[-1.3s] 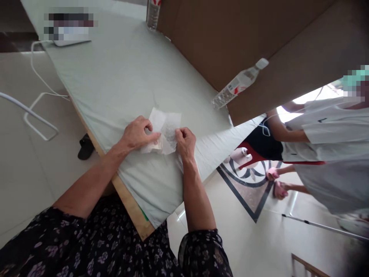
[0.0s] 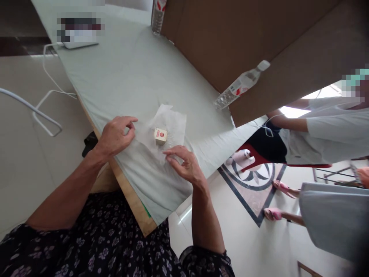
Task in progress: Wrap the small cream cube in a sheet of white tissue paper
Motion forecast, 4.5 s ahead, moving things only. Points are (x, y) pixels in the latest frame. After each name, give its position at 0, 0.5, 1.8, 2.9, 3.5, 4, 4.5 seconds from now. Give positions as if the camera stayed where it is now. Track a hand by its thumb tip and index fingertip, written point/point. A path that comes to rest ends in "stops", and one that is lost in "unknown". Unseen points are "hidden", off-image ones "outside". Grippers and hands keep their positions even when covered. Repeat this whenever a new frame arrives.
left hand: (131, 130)/(140, 121) (154, 144)/(148, 151) (158, 136)/(163, 125) (153, 151)/(154, 129) stops
right hand: (166, 157)/(162, 155) (158, 165)/(159, 169) (164, 134)/(161, 123) (197, 140)/(207, 131) (157, 142)/(159, 129) (158, 142)/(161, 127) (157, 143)/(162, 127)

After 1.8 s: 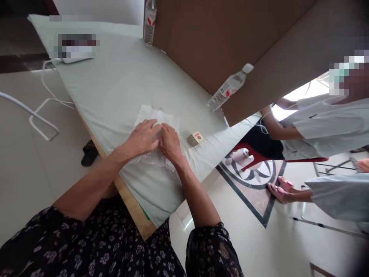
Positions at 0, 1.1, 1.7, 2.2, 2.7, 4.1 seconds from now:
small cream cube with red print: (195, 139) (195, 139) (154, 139) stops
left hand: (154, 139)/(158, 128) (150, 154)/(149, 132) (149, 154)/(149, 129) (149, 154)/(149, 129) (149, 154)/(149, 130) (138, 141)/(143, 132)
right hand: (160, 137)/(156, 127) (192, 141)/(202, 132) (153, 145)/(155, 133) (154, 145)/(156, 131) (154, 146)/(158, 130) (150, 166)/(149, 164)

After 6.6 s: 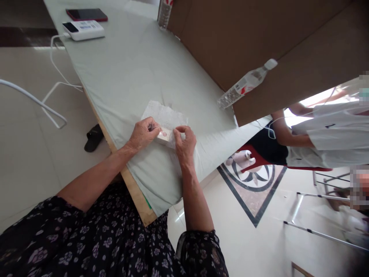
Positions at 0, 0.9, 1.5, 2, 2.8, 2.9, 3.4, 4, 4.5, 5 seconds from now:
sheet of white tissue paper: (165, 124) (165, 122) (165, 122) (172, 123) (173, 125) (173, 125) (173, 125) (169, 124) (170, 127) (168, 123)
left hand: (159, 129)/(154, 130) (143, 127)/(143, 118) (147, 129)/(145, 128) (160, 131)/(162, 132) (163, 135)/(164, 136) (163, 135)/(164, 136) (163, 137)/(166, 135) (163, 138)/(166, 125) (162, 137)/(165, 122) (163, 136)/(167, 133)
right hand: (176, 129)/(175, 130) (155, 137)/(154, 134) (155, 136)/(155, 135) (160, 138)/(162, 121) (175, 136)/(188, 129) (174, 134)/(188, 127) (173, 134)/(182, 123) (170, 139)/(170, 121) (177, 131)/(180, 123) (168, 119)/(172, 121)

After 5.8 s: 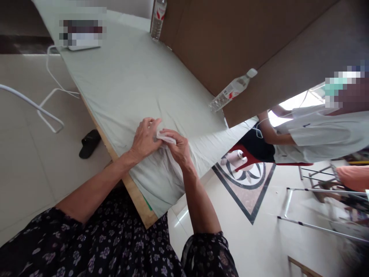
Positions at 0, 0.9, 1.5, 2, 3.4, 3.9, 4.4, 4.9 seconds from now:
small cream cube with red print: hidden (162, 142) (160, 136) (159, 138) (159, 135) (158, 136) (157, 136) (159, 133)
sheet of white tissue paper: (165, 137) (163, 139) (161, 132) (160, 133) (159, 134) (158, 136) (157, 136) (159, 133)
left hand: (160, 138)/(160, 124) (159, 139)/(154, 139) (160, 134)/(160, 118) (160, 136)/(159, 116) (158, 130)/(158, 118) (157, 129)/(159, 122) (151, 141)/(155, 117) (152, 138)/(154, 116)
right hand: (164, 137)/(160, 137) (161, 134)/(160, 134) (164, 131)/(170, 120) (159, 134)/(158, 133) (162, 127)/(161, 128) (164, 141)/(161, 137) (156, 144)/(164, 123) (166, 137)/(169, 128)

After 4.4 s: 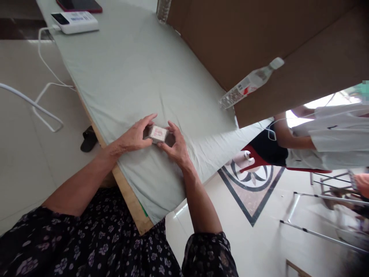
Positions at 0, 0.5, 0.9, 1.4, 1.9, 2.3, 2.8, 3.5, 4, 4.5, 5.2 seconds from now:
small cream cube with red print: (158, 135) (160, 132) (160, 132) (157, 130) (158, 132) (156, 135) (155, 136) (163, 137) (163, 137) (163, 137) (199, 132)
sheet of white tissue paper: (158, 135) (160, 132) (160, 132) (157, 130) (162, 127) (168, 122) (160, 127) (166, 123) (165, 127) (165, 132) (162, 132)
left hand: (150, 140)/(156, 114) (151, 137)/(155, 112) (154, 133)/(154, 114) (158, 133)/(157, 116) (160, 139)/(161, 114) (162, 137)/(162, 124) (155, 133)/(161, 118) (139, 117)/(137, 119) (143, 118)/(143, 113) (144, 123)/(149, 123) (150, 143)/(147, 134)
right hand: (156, 143)/(167, 121) (167, 137)/(172, 127) (165, 133)/(161, 131) (164, 126)/(160, 130) (175, 104)/(170, 106) (184, 87)/(182, 91) (163, 127)/(166, 127) (185, 122)/(185, 127) (182, 129)/(185, 122) (166, 158)/(162, 155) (191, 137)/(200, 125)

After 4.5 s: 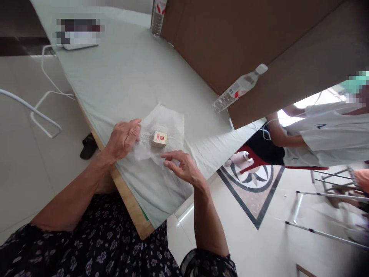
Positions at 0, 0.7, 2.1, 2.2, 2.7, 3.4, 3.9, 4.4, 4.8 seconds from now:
small cream cube with red print: (160, 140) (194, 135) (199, 141) (195, 138) (157, 138) stops
sheet of white tissue paper: (161, 135) (158, 136) (158, 136) (158, 136) (158, 136) (158, 136) (158, 136) (159, 128) (160, 127)
left hand: (141, 128)/(146, 128) (147, 148)/(145, 139) (148, 152)/(147, 130) (148, 152)/(147, 130) (148, 152)/(148, 129) (148, 153)/(148, 130) (142, 158)/(149, 153) (149, 139)/(149, 141) (154, 141)/(152, 139)
right hand: (163, 161)/(159, 158) (187, 140)/(195, 128) (194, 140)/(201, 132) (189, 140)/(195, 130) (156, 145)/(158, 128) (159, 146)/(158, 129) (161, 147)/(161, 129) (164, 143)/(165, 130) (160, 138)/(162, 141)

